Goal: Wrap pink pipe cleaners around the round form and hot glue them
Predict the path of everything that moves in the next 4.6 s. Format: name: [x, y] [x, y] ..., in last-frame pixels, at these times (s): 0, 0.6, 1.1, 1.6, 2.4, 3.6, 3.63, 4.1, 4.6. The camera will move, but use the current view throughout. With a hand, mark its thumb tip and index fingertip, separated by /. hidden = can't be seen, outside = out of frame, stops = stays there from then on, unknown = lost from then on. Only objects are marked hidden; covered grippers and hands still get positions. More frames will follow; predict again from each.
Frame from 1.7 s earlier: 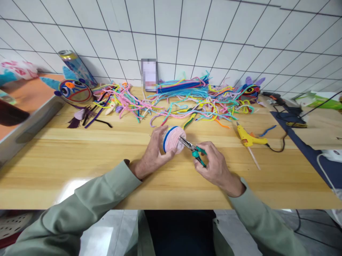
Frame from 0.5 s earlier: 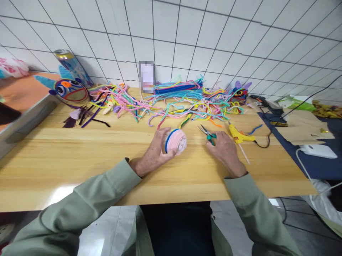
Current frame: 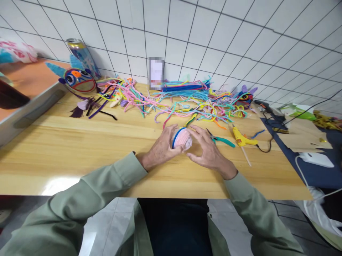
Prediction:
round form wrapped in pink pipe cleaners: [182, 139] [182, 138] [183, 137] [183, 139] [183, 139] [182, 141] [182, 140] [181, 139] [178, 134]
yellow hot glue gun: [241, 139] [241, 139] [241, 139] [241, 139] [241, 139] [239, 138] [239, 138] [254, 133] hidden
left hand: [184, 148]/[180, 127] [183, 145]/[178, 127] [185, 148]/[180, 125] [184, 149]/[182, 127] [184, 150]/[182, 127] [181, 146]/[181, 128] [181, 146]/[181, 127] [182, 147]/[182, 126] [180, 137]/[176, 122]
right hand: [188, 151]/[187, 130] [184, 146]/[183, 129] [187, 143]/[186, 129] [188, 140]/[189, 132] [189, 139]/[190, 132] [245, 141]/[241, 136] [245, 142]/[241, 136] [245, 136]/[245, 132] unknown

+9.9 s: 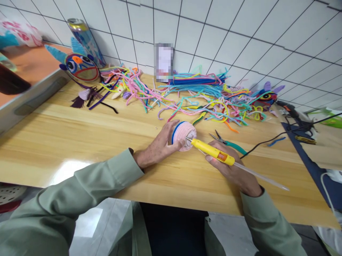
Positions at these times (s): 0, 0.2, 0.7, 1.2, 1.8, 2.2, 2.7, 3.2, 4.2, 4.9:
yellow hot glue gun: [213, 151] [213, 152] [213, 152] [213, 151] [214, 151] [214, 151] [214, 151] [214, 151] [214, 152] [228, 153]
right hand: [206, 155]/[209, 158] [205, 155]/[208, 158] [205, 155]/[209, 158] [206, 154]/[210, 158] [206, 154]/[210, 158] [206, 154]/[211, 159] [206, 154]/[210, 159] [206, 154]/[210, 159] [205, 154]/[211, 159] [215, 155]/[216, 157]

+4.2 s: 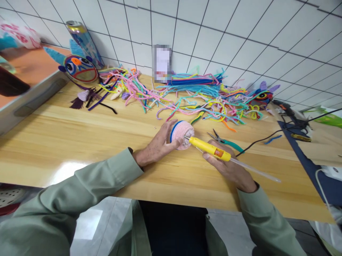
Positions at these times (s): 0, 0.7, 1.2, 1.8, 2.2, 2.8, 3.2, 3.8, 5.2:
green-handled pliers: [222, 141] [222, 141] [222, 141] [222, 143] [214, 145] [198, 146] [199, 146] [199, 145] [201, 143]
yellow hot glue gun: [211, 149] [224, 150] [262, 142] [257, 141] stops
right hand: [203, 152]/[208, 157] [213, 153]/[214, 155] [258, 149]/[256, 139] [217, 148]/[221, 140] [214, 150]/[214, 139] [201, 152]/[201, 141] stops

